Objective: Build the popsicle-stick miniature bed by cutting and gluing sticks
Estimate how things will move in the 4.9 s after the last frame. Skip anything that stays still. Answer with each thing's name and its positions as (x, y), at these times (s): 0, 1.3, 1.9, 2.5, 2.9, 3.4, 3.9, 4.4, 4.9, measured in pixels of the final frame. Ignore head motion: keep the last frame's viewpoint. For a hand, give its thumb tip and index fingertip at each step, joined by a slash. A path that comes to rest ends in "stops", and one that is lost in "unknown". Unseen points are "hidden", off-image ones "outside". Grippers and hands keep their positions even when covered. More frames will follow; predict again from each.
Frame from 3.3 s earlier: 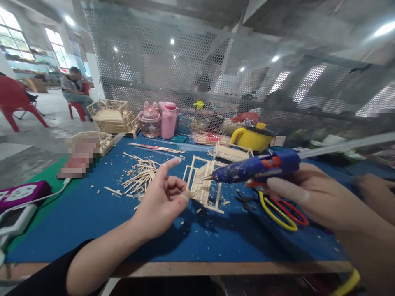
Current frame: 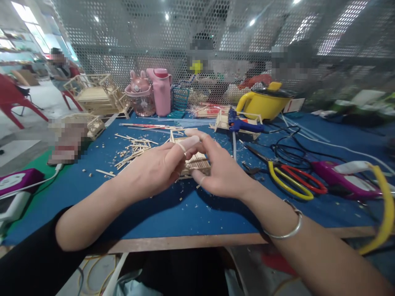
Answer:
miniature wooden stick bed: (193, 161) (185, 154) (184, 154) (184, 153) (184, 155) (183, 155) (184, 155) (188, 158) (188, 159)
left hand: (179, 166)/(198, 140) (181, 169)/(169, 132) (181, 168)/(168, 138) (180, 167)/(169, 140) (182, 169)/(170, 139) (181, 172)/(168, 140) (182, 167)/(169, 144) (175, 173)/(168, 144) (172, 172)/(166, 141)
right hand: (199, 170)/(184, 133) (189, 165)/(178, 137) (192, 165)/(180, 134) (192, 166)/(185, 163) (186, 169)/(185, 166) (184, 167)/(185, 168) (196, 170)/(184, 167) (207, 140)/(207, 136) (210, 137)/(210, 135)

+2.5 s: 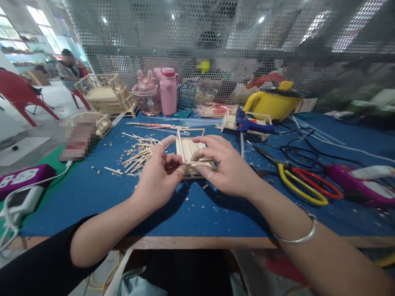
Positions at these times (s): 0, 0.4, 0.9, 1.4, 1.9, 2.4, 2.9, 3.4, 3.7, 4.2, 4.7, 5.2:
left hand: (188, 167)/(177, 140) (190, 169)/(177, 139) (189, 172)/(176, 140) (190, 167)/(176, 144) (183, 173)/(176, 143) (179, 172)/(174, 141) (187, 181)/(176, 136) (189, 174)/(174, 133) (190, 172)/(174, 132) (189, 171)/(172, 131) (189, 169)/(173, 130) (182, 175)/(178, 132)
right hand: (200, 166)/(193, 163) (194, 169)/(193, 166) (192, 167)/(193, 168) (203, 170)/(191, 167) (216, 141)/(216, 136) (220, 138)/(220, 135) (213, 150)/(212, 149) (202, 172)/(195, 174) (198, 169)/(191, 170) (200, 171)/(189, 136) (200, 167)/(193, 166) (193, 166)/(191, 169)

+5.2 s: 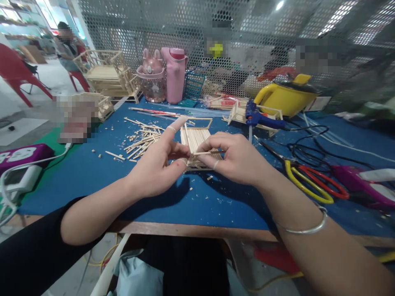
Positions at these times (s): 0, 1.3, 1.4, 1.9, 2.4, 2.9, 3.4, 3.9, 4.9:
miniature wooden stick bed: (199, 146) (198, 146) (198, 145) (199, 146) (201, 147) (218, 157) (215, 161) stops
left hand: (189, 164)/(188, 119) (189, 160)/(185, 127) (190, 161)/(185, 128) (193, 160)/(186, 129) (192, 154)/(183, 119) (195, 142)/(209, 104) (195, 146)/(202, 112) (193, 144)/(207, 135) (190, 142)/(202, 138)
right hand: (201, 155)/(198, 159) (193, 157)/(197, 159) (197, 159)/(194, 158) (201, 155)/(199, 158) (200, 154)/(201, 157) (209, 143)/(211, 144) (205, 146)/(206, 151) (208, 148)/(206, 150) (212, 146)/(206, 133)

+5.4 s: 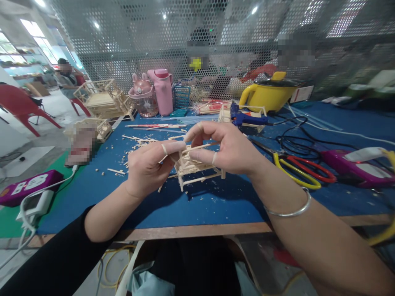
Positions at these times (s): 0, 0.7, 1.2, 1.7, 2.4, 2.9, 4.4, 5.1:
miniature wooden stick bed: (198, 166) (194, 161) (196, 160) (205, 154) (198, 154) (196, 155) (190, 157) (194, 158)
left hand: (174, 152)/(185, 147) (186, 173)/(166, 136) (191, 173)/(167, 138) (190, 150)/(176, 104) (185, 152)/(168, 110) (186, 158)/(166, 114) (184, 157)/(161, 117) (187, 160)/(174, 132)
right hand: (191, 153)/(186, 145) (184, 148)/(186, 147) (202, 124)/(189, 138) (194, 136)/(192, 140) (198, 135)/(196, 136) (192, 129)/(200, 148) (187, 147)/(169, 123) (183, 106)/(192, 110)

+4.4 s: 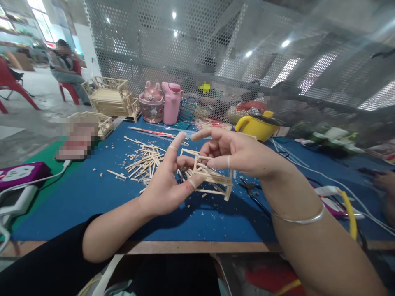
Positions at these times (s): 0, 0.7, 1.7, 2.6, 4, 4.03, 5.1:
left hand: (203, 175)/(183, 132) (204, 178)/(193, 149) (200, 176)/(193, 145) (198, 170)/(195, 146) (192, 158)/(196, 153) (193, 158)/(196, 153) (199, 164)/(188, 155)
right hand: (206, 166)/(192, 141) (210, 131)/(213, 134) (203, 172)/(200, 168) (217, 143)/(209, 145) (201, 164)/(205, 163) (201, 164)/(204, 161) (214, 159)/(207, 144)

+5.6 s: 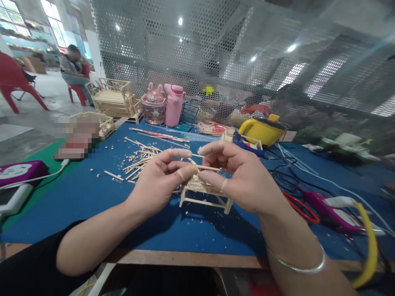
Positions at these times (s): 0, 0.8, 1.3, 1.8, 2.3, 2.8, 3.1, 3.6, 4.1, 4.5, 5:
miniature wooden stick bed: (207, 187) (205, 187) (203, 186) (208, 175) (209, 166) stops
left hand: (201, 166)/(191, 157) (202, 177)/(191, 155) (188, 164)/(184, 150) (197, 162)/(183, 142) (193, 150)/(188, 143) (194, 145)/(187, 137) (196, 146)/(189, 138) (197, 146)/(188, 139) (198, 146)/(189, 140) (197, 154)/(184, 140) (198, 152)/(181, 140)
right hand: (202, 172)/(199, 156) (203, 172)/(196, 160) (198, 174)/(197, 159) (202, 164)/(202, 146) (200, 156)/(196, 139) (203, 151)/(196, 135) (201, 154)/(194, 135) (203, 155)/(198, 133) (202, 155)/(197, 133) (200, 156)/(196, 134) (202, 160)/(194, 139)

